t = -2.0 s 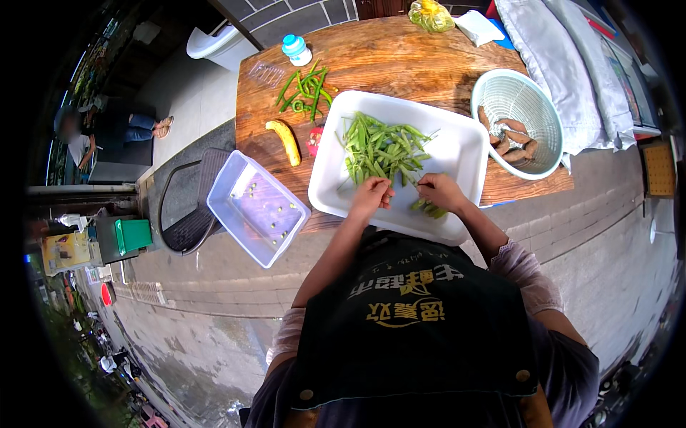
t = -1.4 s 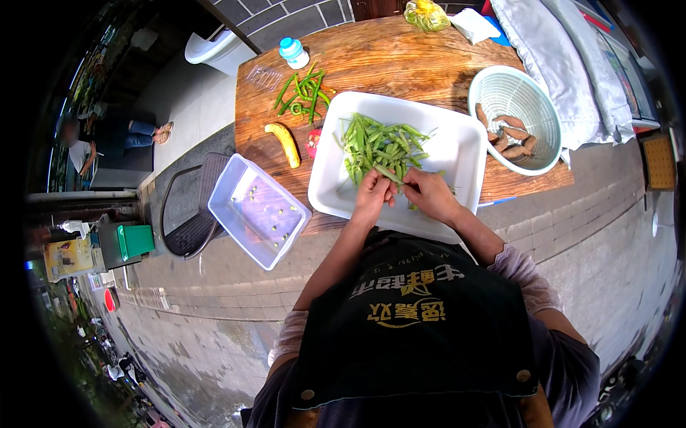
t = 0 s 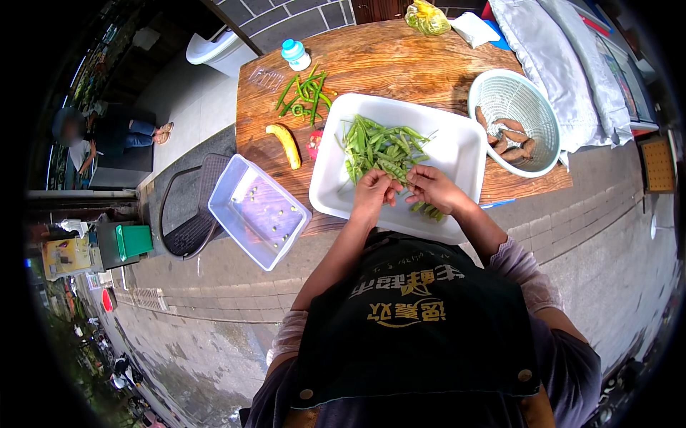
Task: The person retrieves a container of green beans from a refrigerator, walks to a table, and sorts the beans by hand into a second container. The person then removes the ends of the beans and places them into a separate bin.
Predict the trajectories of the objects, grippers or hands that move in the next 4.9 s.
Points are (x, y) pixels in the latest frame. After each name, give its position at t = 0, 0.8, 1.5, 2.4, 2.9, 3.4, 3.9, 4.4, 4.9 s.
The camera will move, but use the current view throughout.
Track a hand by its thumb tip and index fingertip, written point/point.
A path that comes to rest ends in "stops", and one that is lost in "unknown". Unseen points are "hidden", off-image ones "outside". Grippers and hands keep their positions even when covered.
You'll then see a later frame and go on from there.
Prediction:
green bean pod: (397, 179) (396, 177) (404, 179) (422, 196) (423, 205) (440, 196) hidden hidden hidden
green bean pod: hidden hidden hidden hidden hidden hidden (419, 153) (416, 158) (401, 180)
handful of shelled beans: hidden hidden hidden hidden hidden (412, 221) (387, 218) (400, 200) hidden
left hand: (390, 176)/(390, 179) (400, 178)/(406, 181) (398, 175)/(402, 176) (425, 202)/(424, 210) (427, 219)/(432, 224) (419, 207)/(427, 217) (391, 201)/(397, 209) (406, 183)/(410, 189) (401, 184)/(402, 192)
right hand: (410, 176)/(408, 182) (411, 177)/(414, 177) (416, 176)/(421, 179) (427, 195)/(429, 197) (429, 202)/(434, 204) (454, 196)/(456, 190) (424, 155)/(423, 153) (428, 165)/(421, 161) (419, 187)/(418, 180)

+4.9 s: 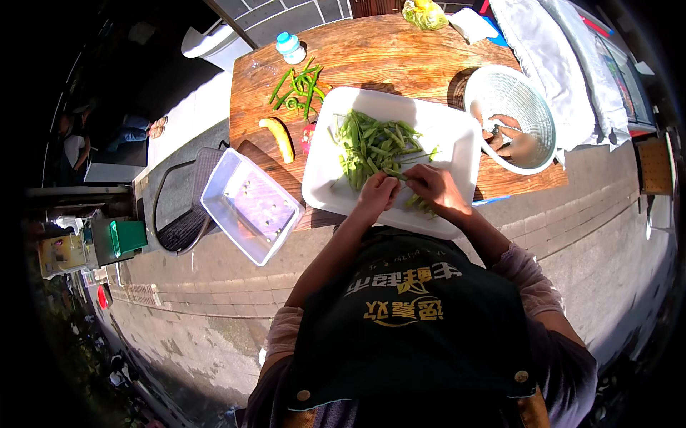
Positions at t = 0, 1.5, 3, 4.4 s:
green bean pod: (394, 174) (277, 195) (269, 201) hidden
left hand: (395, 179)/(395, 187) (267, 183)/(273, 190) (271, 200)/(273, 200) (269, 194)/(270, 188)
right hand: (413, 182)/(412, 175) (274, 187)/(277, 191) (272, 199)/(273, 196) (439, 156)/(436, 150)

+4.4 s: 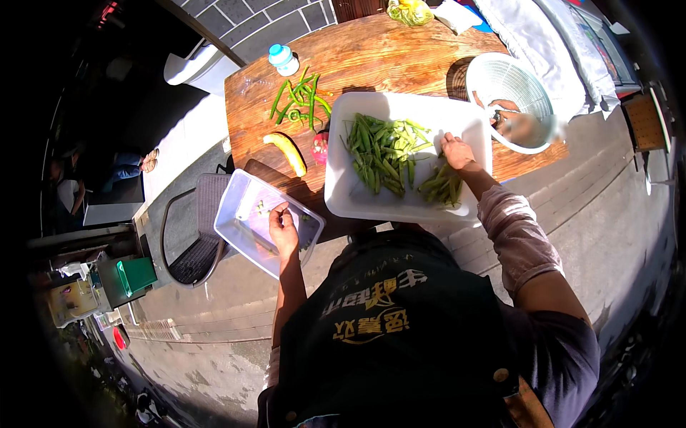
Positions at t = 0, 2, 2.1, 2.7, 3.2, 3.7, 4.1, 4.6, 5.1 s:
green bean pod: hidden (372, 183) (373, 182) (393, 186) (419, 188) (441, 175) hidden hidden hidden
green bean pod: hidden hidden hidden hidden hidden hidden (423, 145) (421, 164) (413, 166)
left hand: (286, 211)/(286, 205) (376, 189)/(378, 193) (375, 189)/(378, 194) (386, 186)/(388, 188) (421, 191)/(418, 198) (387, 177)/(399, 174) (373, 175)/(388, 175) (418, 167)/(418, 172) (413, 171)/(414, 176)
right hand: (447, 148)/(443, 143) (391, 192)/(389, 185) (391, 193)/(389, 186) (400, 183)/(399, 186) (423, 187)/(424, 190) (437, 166)/(437, 164) (431, 152)/(429, 148) (436, 170)/(428, 162) (435, 170)/(429, 161)

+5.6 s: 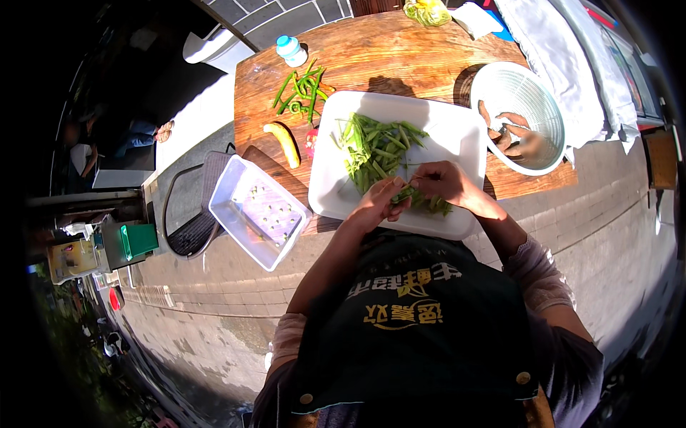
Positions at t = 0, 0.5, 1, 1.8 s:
green bean pod: (403, 193) (412, 199) (410, 201) (419, 199)
left hand: (404, 180)/(407, 190) (410, 199)/(416, 198) (408, 191)/(418, 194) (414, 201)/(417, 203)
right hand: (416, 182)/(416, 184) (418, 190)/(421, 189) (421, 194)/(428, 189) (427, 197)/(434, 198)

